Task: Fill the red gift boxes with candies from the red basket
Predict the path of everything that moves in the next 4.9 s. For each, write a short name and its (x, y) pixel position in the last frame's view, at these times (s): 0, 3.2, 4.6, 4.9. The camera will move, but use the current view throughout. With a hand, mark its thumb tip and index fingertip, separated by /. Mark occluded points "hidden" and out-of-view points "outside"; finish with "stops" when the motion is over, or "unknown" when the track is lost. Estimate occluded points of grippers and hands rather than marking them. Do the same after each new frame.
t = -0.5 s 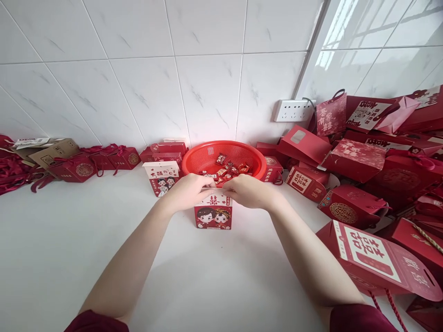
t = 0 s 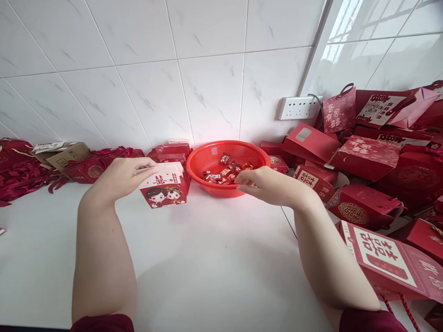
red gift box with rounded flaps and cord handles: (384, 261) (264, 221) (249, 214) (243, 211)
left hand: (158, 170)/(159, 171) (201, 180)/(204, 179) (219, 219)/(235, 225) (222, 229)/(226, 232)
right hand: (240, 186)/(239, 189) (279, 243)/(274, 231) (275, 228)/(270, 230) (267, 207)/(267, 212)

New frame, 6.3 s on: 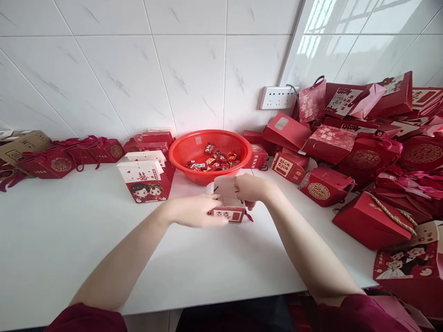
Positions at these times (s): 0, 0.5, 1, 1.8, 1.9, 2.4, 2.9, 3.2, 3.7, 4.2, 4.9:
red gift box with rounded flaps and cord handles: (228, 202) (229, 211) (229, 220) (217, 202) (216, 202) (215, 204) (218, 205) stops
dark red wrapped candy: hidden hidden hidden hidden hidden hidden (218, 167) (220, 220) stops
left hand: (224, 211)/(221, 214) (221, 228)/(222, 227) (215, 226)/(207, 235) (210, 210)/(220, 209) (208, 206)/(217, 202) (204, 202)/(206, 198) (211, 198)/(212, 203) (210, 198)/(207, 209) (195, 170)/(196, 173) (196, 174)/(192, 181) (187, 149)/(203, 165)
right hand: (241, 198)/(241, 203) (243, 198)/(233, 199) (227, 198)/(224, 200) (216, 161)/(215, 159) (213, 165)/(214, 162) (209, 171)/(210, 170) (220, 164)/(209, 160) (229, 168)/(221, 168) (206, 156)/(204, 156) (205, 162)/(205, 159) (209, 153)/(216, 145)

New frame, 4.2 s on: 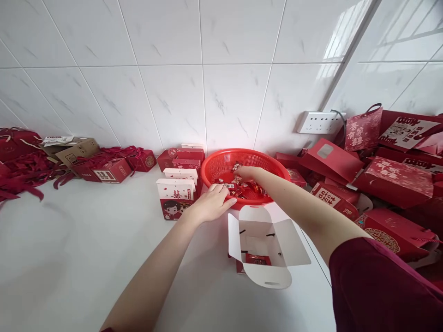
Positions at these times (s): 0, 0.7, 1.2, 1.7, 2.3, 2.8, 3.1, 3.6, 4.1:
flower-patterned candy packet with red ends: hidden (262, 177) (258, 196) (262, 194) (266, 194) (260, 203) (259, 206) (268, 213) (280, 259)
left hand: (236, 198)/(228, 203) (241, 177)/(251, 193) (258, 191)/(255, 189) (249, 188)/(241, 210) (257, 195)/(262, 189) (268, 219)/(265, 192) (268, 220)/(265, 199) (256, 196)/(258, 183) (257, 215)/(250, 217)
right hand: (236, 181)/(235, 177) (263, 183)/(271, 175) (269, 200)/(269, 195) (276, 200)/(264, 199) (281, 194)/(275, 208) (280, 209)/(276, 215) (282, 211)/(279, 219) (280, 210)/(274, 203) (279, 214)/(276, 213)

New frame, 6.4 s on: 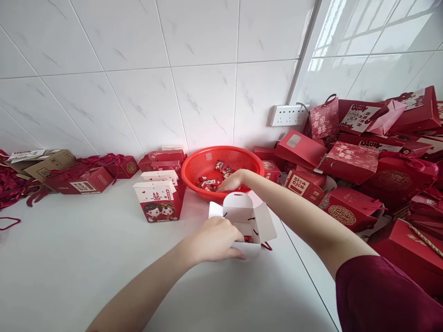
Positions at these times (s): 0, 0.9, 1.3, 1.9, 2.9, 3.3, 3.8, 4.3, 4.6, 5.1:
red gift box with rounded flaps and cord handles: (242, 226) (243, 232) (249, 238) (248, 243) (235, 231) (232, 228) (232, 231) (237, 234) (186, 250) (97, 253)
small orange-red wrapped candy: hidden (275, 220) (247, 229) (247, 229) hidden hidden hidden hidden hidden hidden
left hand: (249, 259)/(236, 254) (228, 261)/(237, 270) (231, 242)/(237, 232) (228, 253)/(239, 221) (232, 229)/(228, 225) (223, 225)/(215, 207) (223, 224)/(230, 207) (239, 243)/(239, 210) (184, 257)/(177, 227) (112, 267)/(84, 245)
right hand: (216, 199)/(218, 198) (289, 223)/(271, 222) (259, 206)/(249, 204) (254, 209)/(262, 211) (248, 239)/(245, 231) (242, 217)/(237, 198) (242, 223)/(237, 226) (249, 226)/(245, 224) (260, 215)/(258, 210) (264, 211)/(263, 207)

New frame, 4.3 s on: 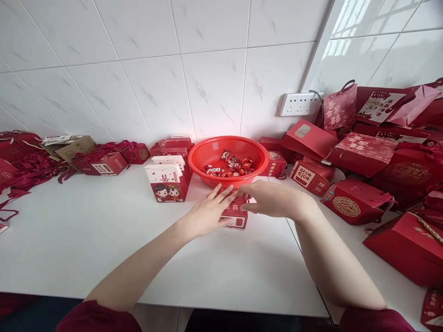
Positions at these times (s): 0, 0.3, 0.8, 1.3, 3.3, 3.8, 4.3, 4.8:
red gift box with rounded flaps and cord handles: (233, 210) (186, 220) (114, 218) (140, 165) (163, 150) stops
left hand: (235, 220)/(238, 192) (186, 228)/(181, 203) (126, 233)/(103, 213) (146, 170)/(140, 161) (107, 128)/(127, 133) (244, 225)/(254, 208) unknown
right hand: (245, 204)/(242, 203) (256, 195)/(255, 191) (260, 192)/(260, 189) (259, 186)/(259, 185) (324, 157)/(323, 159) (348, 161)/(347, 163) unknown

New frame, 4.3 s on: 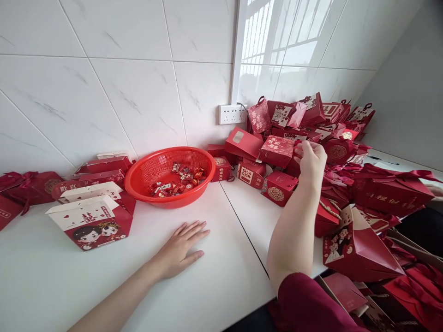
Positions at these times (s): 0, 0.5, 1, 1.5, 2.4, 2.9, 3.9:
red floral gift bag with gold lettering: hidden outside outside (304, 234) (176, 262) (170, 288) (170, 265)

